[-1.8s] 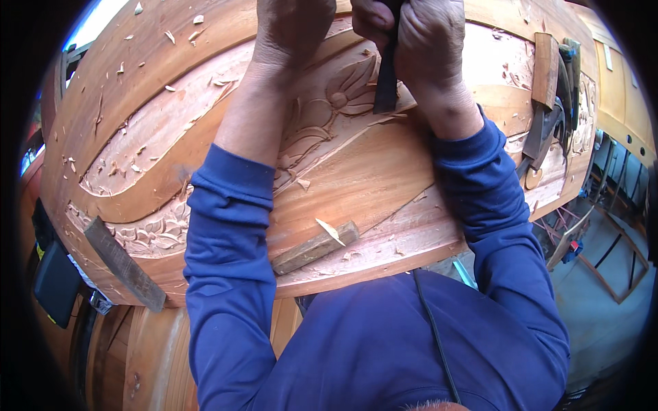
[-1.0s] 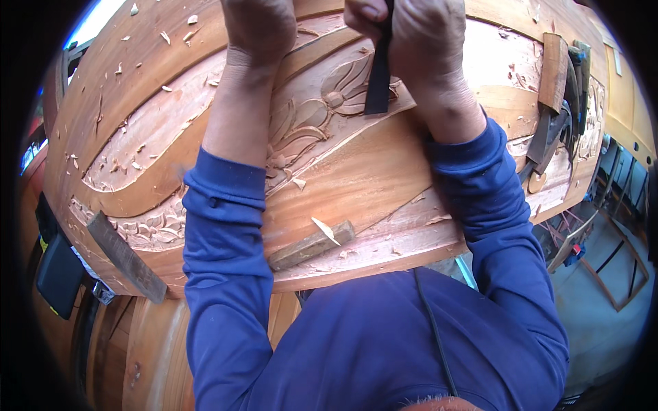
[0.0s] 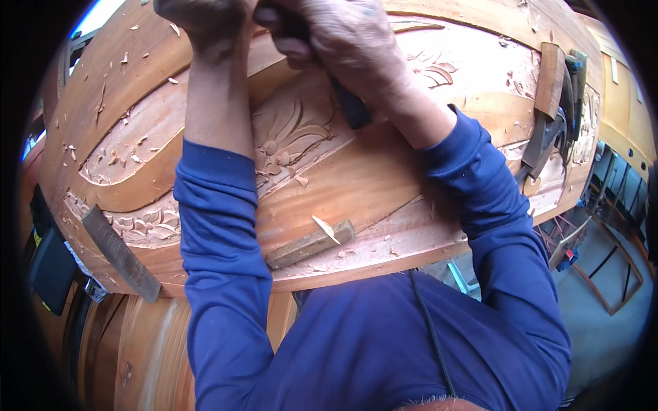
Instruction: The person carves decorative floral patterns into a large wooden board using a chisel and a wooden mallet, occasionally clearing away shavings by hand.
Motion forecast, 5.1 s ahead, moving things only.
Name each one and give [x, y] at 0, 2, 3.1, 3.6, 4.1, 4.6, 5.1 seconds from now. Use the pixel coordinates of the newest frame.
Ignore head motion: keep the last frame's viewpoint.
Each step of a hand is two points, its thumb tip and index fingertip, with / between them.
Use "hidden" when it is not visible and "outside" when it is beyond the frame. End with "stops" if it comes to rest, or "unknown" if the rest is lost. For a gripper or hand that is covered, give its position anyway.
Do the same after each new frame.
wide flat chisel with dark handle: [334, 77] [388, 66] [455, 209] [451, 206] [460, 203] stops
narrow chisel with long wooden handle: [306, 248] [306, 248] [327, 236] [205, 224] [113, 143] [114, 179] [114, 179]
right hand: outside outside [450, 226]/[465, 210] [443, 216]/[460, 197] [460, 216]/[467, 202] [476, 223]/[468, 204] [462, 218]/[467, 190]

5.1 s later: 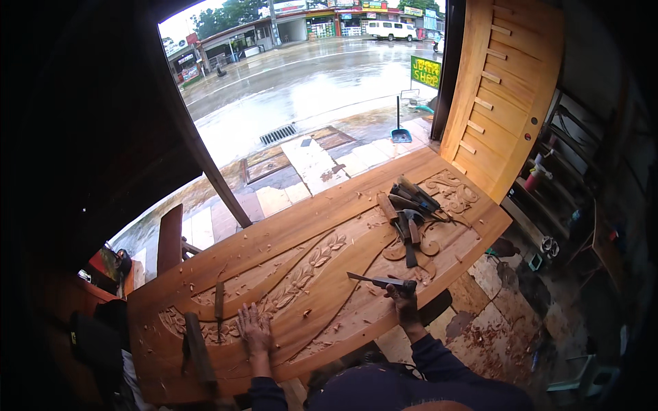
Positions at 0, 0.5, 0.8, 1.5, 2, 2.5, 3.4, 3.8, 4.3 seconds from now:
wide flat chisel with dark handle: [383, 283] [374, 268] [371, 259] [333, 245] [309, 253] [305, 260] [303, 259] [301, 266] [310, 257]
left hand: [266, 317]/[252, 304] [270, 301]/[260, 293] [315, 321]/[302, 303] [322, 305]/[314, 291] [275, 249]/[277, 242] [275, 227]/[280, 221] [263, 225]/[273, 213] [270, 229]/[273, 227] [260, 230]/[269, 221]
right hand: [389, 286]/[390, 278] [374, 263]/[373, 258] [375, 234]/[372, 233] [332, 215]/[328, 218] [299, 218]/[296, 222] [288, 227]/[284, 230] [289, 224]/[287, 227] [283, 233]/[278, 234] [293, 219]/[291, 229]

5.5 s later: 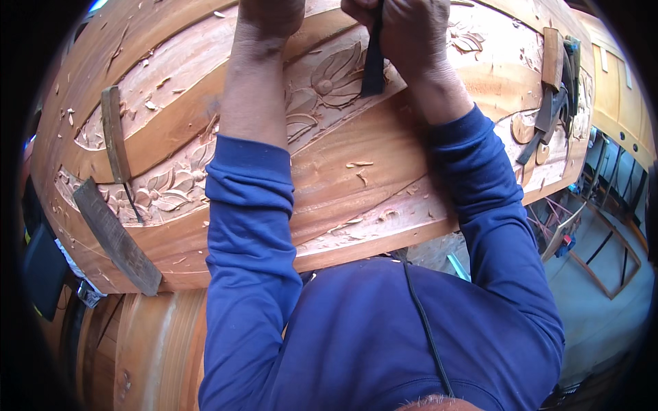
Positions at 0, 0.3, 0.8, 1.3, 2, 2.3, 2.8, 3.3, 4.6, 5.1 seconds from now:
wide flat chisel with dark handle: [375, 43] [374, 46] [356, 47] [389, 32] [328, 65] [388, 42] [340, 50] [365, 47] [341, 54] [304, 75]

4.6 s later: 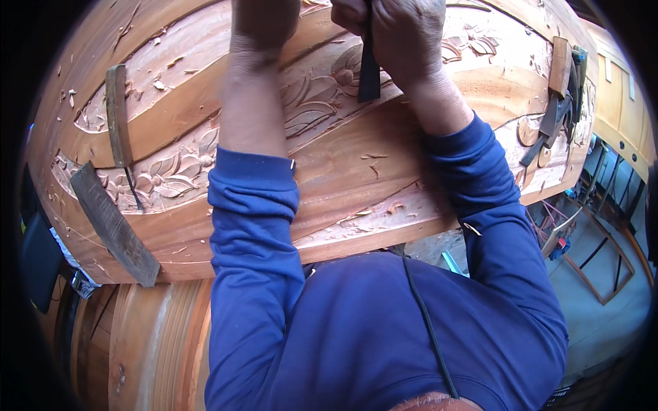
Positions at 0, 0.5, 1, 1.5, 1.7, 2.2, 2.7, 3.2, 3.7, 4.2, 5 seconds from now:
wide flat chisel with dark handle: [368, 46] [328, 64] [359, 50] [332, 68] [331, 59] [408, 22] [335, 205] [107, 229] [103, 247] [319, 257] [313, 23]
dark wooden block mallet: [113, 226] [113, 226] [113, 226] [113, 226] [113, 226] [113, 226] [113, 226] [113, 218] [111, 238] [349, 234] [533, 136]
right hand: outside outside outside outside outside outside [319, 244]/[337, 187] [279, 261]/[252, 219] [403, 145]/[413, 101] [378, 224]/[344, 190] [531, 181]/[507, 139]

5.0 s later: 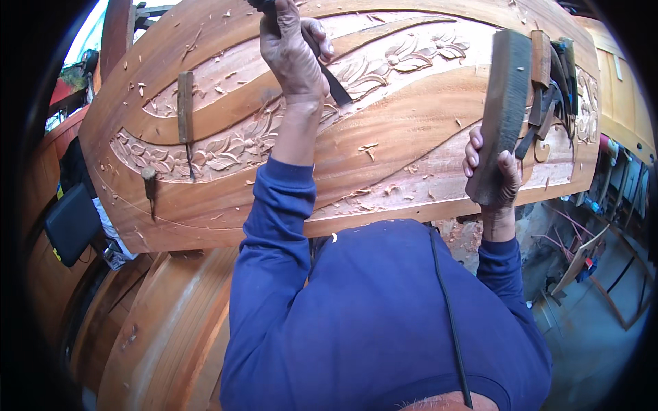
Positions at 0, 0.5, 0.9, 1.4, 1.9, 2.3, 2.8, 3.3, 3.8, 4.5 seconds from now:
wide flat chisel with dark handle: [314, 53] [337, 70] [342, 79] [338, 85] [342, 88] [343, 91] [296, 67] [270, 72] [335, 81] [274, 98]
dark wooden block mallet: [501, 117] [510, 57] [456, 19] outside outside outside outside [513, 46] [504, 136] [520, 199]
left hand: [281, 3]/[303, 7] outside/[320, 2] outside/[329, 7] outside/[318, 9] [319, 2]/[322, 11] [317, 3]/[321, 12] [244, 34]/[293, 23] [279, 56]/[287, 39] [291, 25]/[307, 11] [170, 110]/[271, 60]
right hand: [501, 155]/[481, 125] [499, 94]/[483, 62] outside outside outside outside outside [480, 65]/[499, 45] [474, 154]/[498, 133] [505, 204]/[519, 190]

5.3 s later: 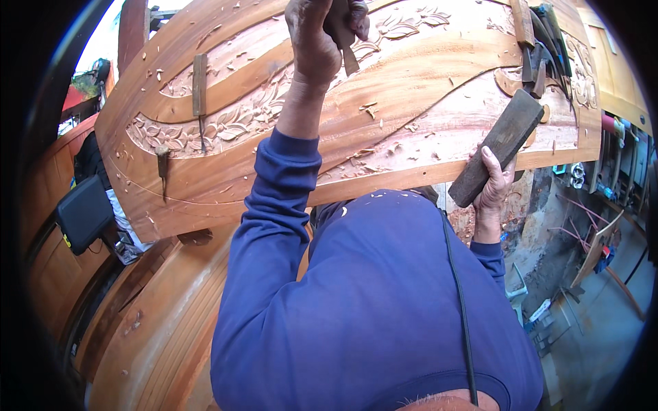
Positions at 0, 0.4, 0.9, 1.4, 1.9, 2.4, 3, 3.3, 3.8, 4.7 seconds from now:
wide flat chisel with dark handle: [342, 33] [342, 46] [334, 34] [343, 41] [344, 22] [361, 57] [346, 71] [259, 66] [354, 72] [347, 25]
dark wooden block mallet: [508, 149] [497, 147] [495, 147] [494, 141] [410, 5] [506, 35] [345, 30] [384, 40] [398, 140] [392, 126]
left hand: outside outside outside outside/[351, 4] [363, 15]/[364, 17] outside/[381, 12] [365, 26]/[363, 31] [269, 44]/[276, 52] [366, 84]/[358, 47] [323, 66]/[316, 48]

